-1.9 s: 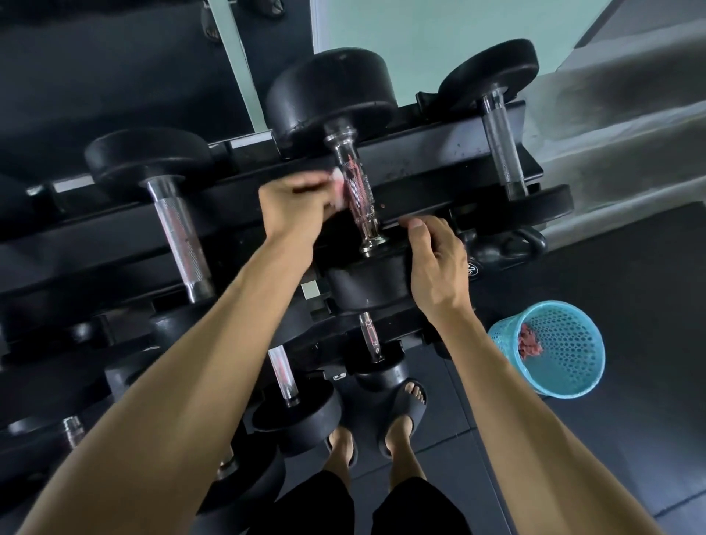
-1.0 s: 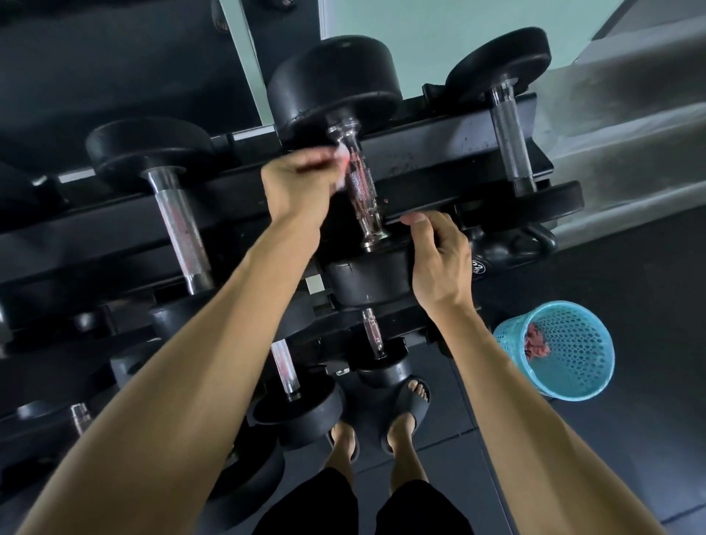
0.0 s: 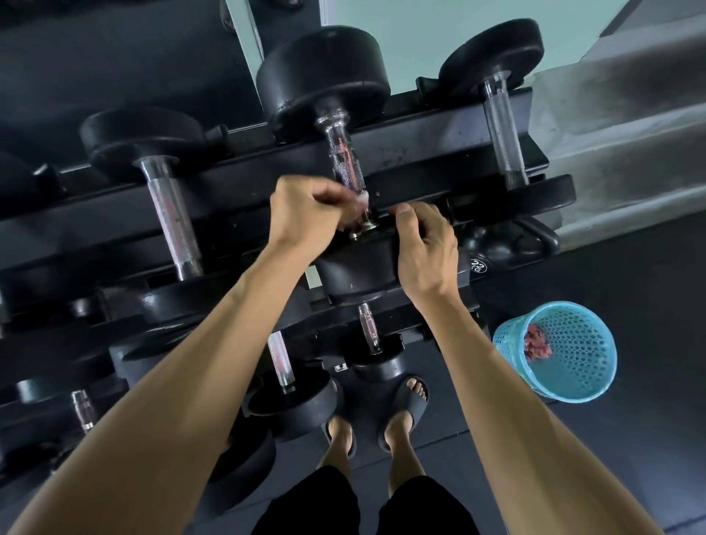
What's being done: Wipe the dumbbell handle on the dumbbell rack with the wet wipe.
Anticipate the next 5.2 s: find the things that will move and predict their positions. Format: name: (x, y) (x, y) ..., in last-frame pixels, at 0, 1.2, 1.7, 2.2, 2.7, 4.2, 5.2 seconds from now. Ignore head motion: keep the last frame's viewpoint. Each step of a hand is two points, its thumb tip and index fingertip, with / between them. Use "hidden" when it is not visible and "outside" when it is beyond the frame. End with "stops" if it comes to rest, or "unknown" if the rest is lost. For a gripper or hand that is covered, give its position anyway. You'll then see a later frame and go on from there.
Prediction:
small pink-stained wet wipe: (362, 201) (360, 148) (363, 168) (365, 164) (373, 207) (202, 263) (163, 171)
left hand: (371, 200)/(360, 202) (343, 152)/(362, 146) (338, 167)/(362, 162) (348, 160)/(364, 160) (354, 197)/(377, 200) (137, 281)/(147, 268) (166, 283)/(151, 290)
right hand: (405, 208)/(389, 222) (407, 207)/(382, 213) (404, 208)/(382, 215) (400, 209)/(387, 214) (404, 220)/(404, 200) (207, 264)/(197, 261) (168, 177)/(163, 170)

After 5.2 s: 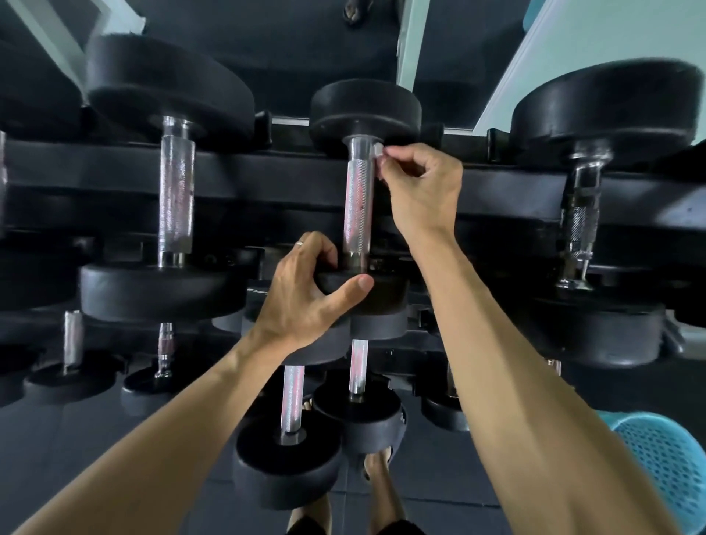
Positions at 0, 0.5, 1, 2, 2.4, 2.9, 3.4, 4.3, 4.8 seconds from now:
small pink-stained wet wipe: (378, 153) (378, 152) (370, 238) (373, 219) (371, 197) (373, 205) (339, 189) hidden hidden
left hand: (367, 274)/(329, 270) (368, 274)/(330, 269) (373, 271)/(330, 271) (382, 276)/(328, 236) (370, 277)/(326, 237) (369, 276)/(324, 236) (368, 277)/(327, 236) (369, 276)/(327, 237) (374, 275)/(329, 240)
right hand: (380, 161)/(378, 153) (380, 163)/(374, 153) (369, 246)/(370, 239) (372, 222)/(365, 214) (374, 213)/(366, 197) (371, 212)/(364, 198) (367, 208)/(346, 187) (379, 207)/(363, 193) (374, 243)/(351, 236)

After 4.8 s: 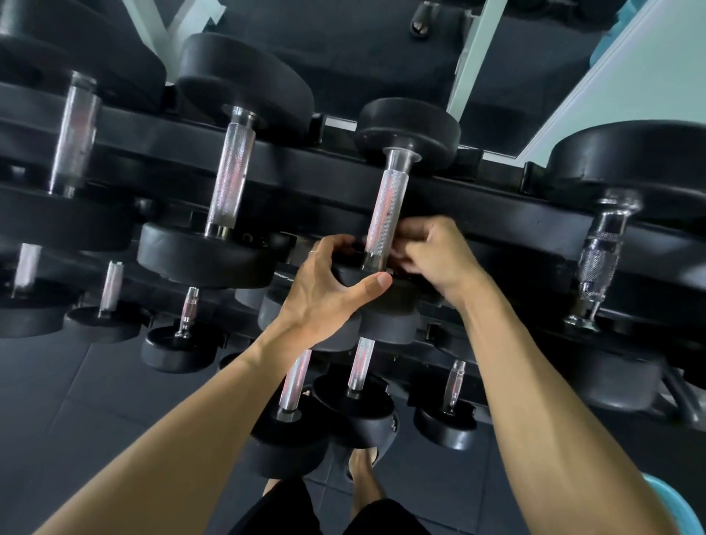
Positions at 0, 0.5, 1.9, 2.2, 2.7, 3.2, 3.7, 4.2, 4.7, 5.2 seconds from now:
small pink-stained wet wipe: hidden (407, 252) (400, 174) (399, 170) (395, 183) (391, 196) (387, 209) (390, 208) (390, 216) (400, 167)
left hand: (391, 277)/(356, 238) (406, 258)/(399, 237) (392, 200)/(411, 184) (386, 195)/(410, 172) (383, 233)/(399, 227) (373, 256)/(379, 262) (395, 215)/(390, 208) (391, 224)/(386, 214) (386, 241)/(384, 225) (412, 173)/(402, 166)
right hand: (398, 249)/(377, 238) (409, 264)/(403, 244) (411, 262)/(415, 251) (410, 263)/(415, 251) (409, 261)/(415, 250) (408, 263)/(415, 252) (409, 262)/(416, 251) (414, 265)/(418, 255) stops

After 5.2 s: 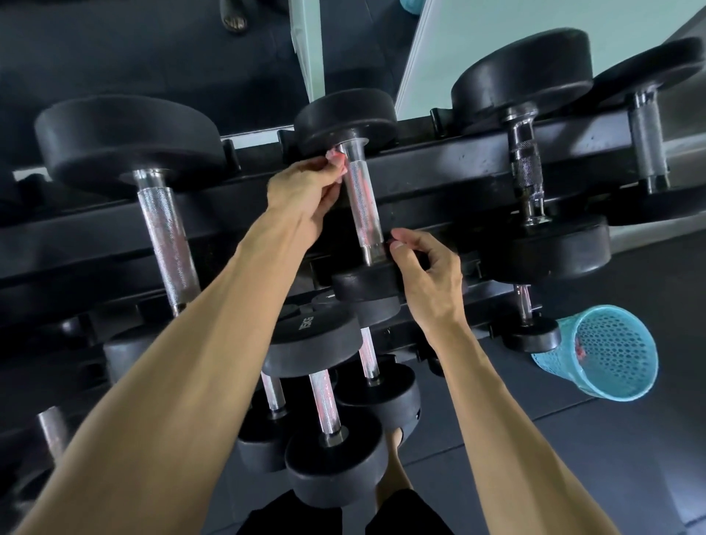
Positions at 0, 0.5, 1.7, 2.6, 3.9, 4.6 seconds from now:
small pink-stained wet wipe: (336, 160) (341, 170) (355, 174) (362, 200) (375, 235) (371, 231)
left hand: (350, 160)/(338, 158) (349, 175)/(341, 166) (363, 181)/(350, 173) (374, 208)/(361, 199) (382, 235)/(369, 232) (380, 237)/(370, 232)
right hand: (397, 241)/(390, 230) (397, 241)/(391, 231) (399, 238)/(406, 228) (398, 244)/(395, 235) (397, 244)/(394, 234) (395, 255)/(407, 233)

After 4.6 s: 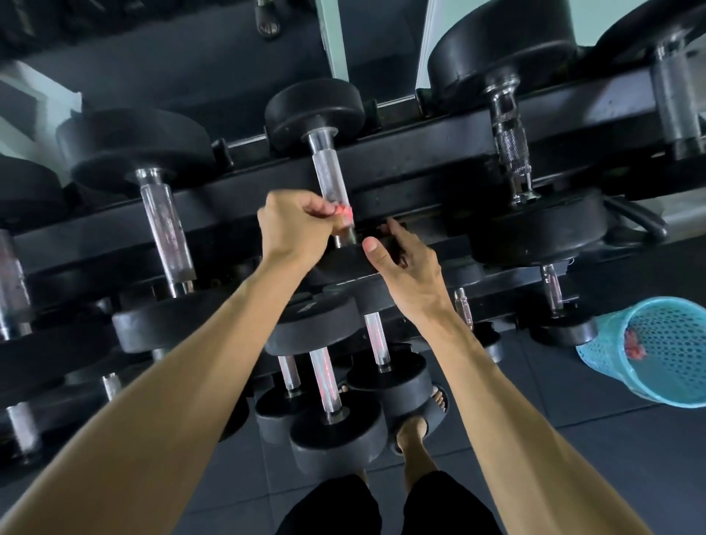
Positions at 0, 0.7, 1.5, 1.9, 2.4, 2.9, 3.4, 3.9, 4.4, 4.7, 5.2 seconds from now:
small pink-stained wet wipe: (343, 214) (339, 171) (349, 178) (349, 235) (264, 234) (207, 234) (161, 187) (161, 209) (154, 213) (163, 226) (177, 256)
left hand: (353, 220)/(340, 215) (323, 173)/(345, 171) (337, 174)/(350, 180) (340, 234)/(350, 234) (257, 243)/(260, 231) (165, 263)/(164, 276) (137, 280)/(150, 298) stops
right hand: (364, 237)/(389, 216) (367, 238)/(388, 216) (367, 237)/(395, 220) (371, 236)/(396, 221) (265, 252)/(265, 220) (209, 243)/(200, 228) (166, 192)/(161, 179) (163, 211)/(155, 203) (155, 217)/(146, 210) (166, 228)/(155, 221) (179, 267)/(179, 259)

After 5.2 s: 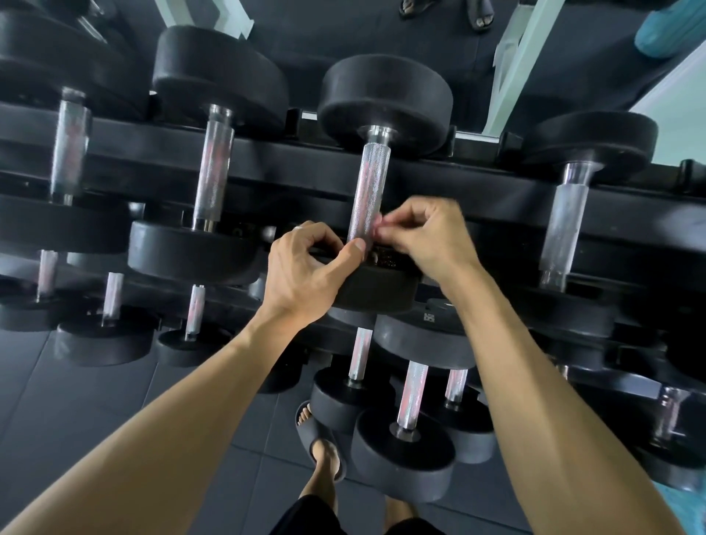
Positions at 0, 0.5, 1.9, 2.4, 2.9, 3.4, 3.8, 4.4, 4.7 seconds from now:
small pink-stained wet wipe: (377, 224) (380, 231) hidden (387, 193) (349, 205) (360, 175) (387, 201) (381, 222) (359, 227)
left hand: (360, 238)/(344, 259) (360, 238)/(345, 260) (358, 238)/(341, 260) (358, 239)/(341, 260) (358, 239)/(341, 260) (358, 239)/(340, 258) (357, 240)/(340, 259) (380, 243)/(356, 241) (363, 223)/(362, 222)
right hand: (372, 235)/(380, 229) (376, 240)/(378, 228) (378, 251)/(367, 240) (386, 201)/(382, 183) (373, 230)/(352, 210) (379, 201)/(365, 176) (382, 220)/(369, 199) (389, 231)/(375, 206) (373, 225)/(371, 205)

